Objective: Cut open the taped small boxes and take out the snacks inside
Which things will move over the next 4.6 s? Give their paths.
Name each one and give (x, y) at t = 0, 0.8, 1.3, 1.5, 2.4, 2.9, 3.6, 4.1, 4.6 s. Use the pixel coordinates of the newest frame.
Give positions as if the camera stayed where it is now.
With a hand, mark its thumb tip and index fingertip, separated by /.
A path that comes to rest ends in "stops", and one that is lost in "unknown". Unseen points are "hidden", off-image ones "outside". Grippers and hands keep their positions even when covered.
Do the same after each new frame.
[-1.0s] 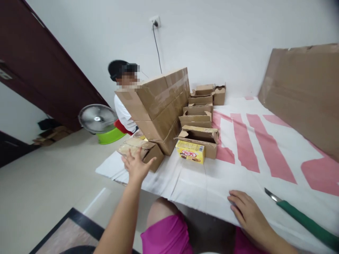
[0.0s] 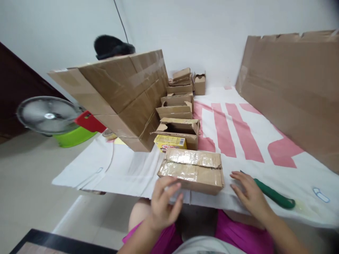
small taped cardboard box: (192, 170) (201, 172) (198, 171) (195, 172) (200, 172) (206, 174) (191, 172) (187, 171) (207, 178)
green utility knife: (271, 193) (240, 154) (189, 169) (205, 169) (237, 168) (242, 189) stops
left hand: (179, 193)/(180, 183) (176, 193)/(171, 162) (177, 195)/(171, 161) (177, 194)/(172, 160) (177, 195)/(171, 161) (179, 200)/(168, 161) (165, 189)/(167, 165) (169, 188)/(170, 167) (175, 184)/(181, 157)
right hand: (233, 185)/(231, 176) (239, 160)/(230, 147) (191, 176)/(176, 168) (205, 174)/(190, 167) (243, 170)/(232, 160) (238, 176)/(230, 169) (227, 191)/(220, 172) (224, 199)/(220, 169) (232, 185)/(237, 169)

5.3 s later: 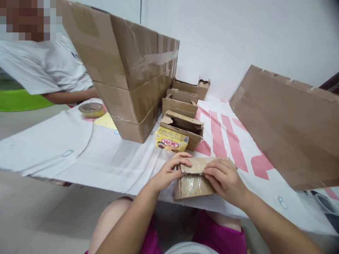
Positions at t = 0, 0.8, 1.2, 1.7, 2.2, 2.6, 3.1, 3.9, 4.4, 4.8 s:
small taped cardboard box: (200, 179) (201, 179) (208, 179) stops
left hand: (187, 172)/(190, 167) (188, 172)/(190, 174) (188, 169)/(190, 162) (189, 168)/(190, 163) (188, 169)/(190, 164) (188, 168)/(190, 163) (189, 168)/(189, 163) (190, 156)/(189, 155) (189, 155)/(190, 154) (189, 155)/(190, 152)
right hand: (209, 174)/(203, 173) (212, 162)/(210, 164) (232, 159)/(229, 159) (244, 165)/(242, 165) (237, 164)/(233, 165) (243, 169)/(234, 167) (253, 169)/(247, 168) (239, 160)/(235, 158) (235, 155)/(234, 156) (238, 154)/(236, 157)

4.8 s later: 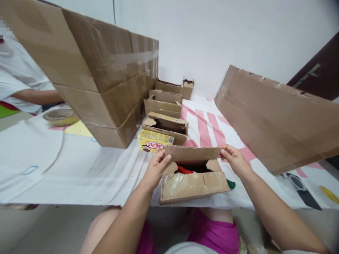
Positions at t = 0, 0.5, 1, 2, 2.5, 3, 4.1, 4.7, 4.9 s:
small taped cardboard box: (193, 177) (195, 183) (192, 182) (192, 182) (187, 180) (188, 184) (187, 183) (190, 184) (193, 183)
left hand: (172, 155)/(174, 152) (175, 167)/(174, 170) (174, 166)/(174, 169) (174, 167)/(175, 170) (169, 158)/(161, 163) (178, 179)/(178, 179) (178, 174)/(176, 181) stops
right hand: (219, 149)/(219, 152) (220, 153)/(219, 156) (256, 184)/(252, 184) (217, 173)/(213, 169) (199, 186)/(195, 174) (200, 183)/(196, 174) (198, 173)/(196, 178) (214, 176)/(213, 181) (232, 170)/(231, 173)

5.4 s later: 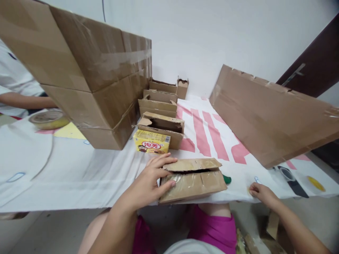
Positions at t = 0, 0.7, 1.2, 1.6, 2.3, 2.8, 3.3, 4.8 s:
green utility knife: (227, 179) (227, 179) (227, 179) (227, 179) (227, 179) (224, 164) stops
right hand: (251, 191)/(252, 192) (242, 170)/(236, 169) (207, 171)/(205, 163) (207, 171)/(206, 166) (219, 158)/(219, 162) (228, 170)/(223, 161) (235, 162)/(225, 158) (230, 170)/(220, 161)

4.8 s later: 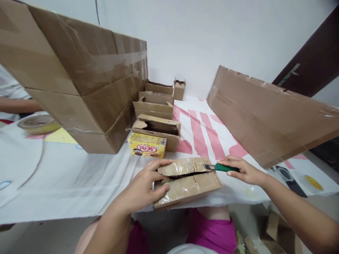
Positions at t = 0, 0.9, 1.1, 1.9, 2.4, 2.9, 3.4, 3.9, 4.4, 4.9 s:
right hand: (227, 173)/(217, 164) (228, 174)/(217, 168) (229, 176)/(219, 167) (228, 176)/(217, 168) (225, 176)/(216, 166) (224, 171)/(216, 164) (222, 172)/(214, 163) (219, 171)/(213, 164) (223, 171)/(216, 171) (228, 175)/(225, 168)

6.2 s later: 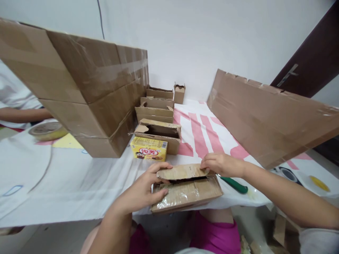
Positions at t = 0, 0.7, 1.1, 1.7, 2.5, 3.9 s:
green utility knife: (233, 183) (233, 183) (233, 183) (233, 183) hidden (235, 177)
left hand: (165, 190)/(169, 188) (165, 190)/(169, 187) (165, 191)/(168, 190) (165, 191)/(168, 190) (162, 163)/(162, 162) (209, 183)/(209, 186)
right hand: (206, 168)/(202, 171) (205, 166)/(203, 169) (210, 170)/(204, 172) (207, 168)/(206, 172) (219, 180)/(213, 170) (226, 180)/(222, 172)

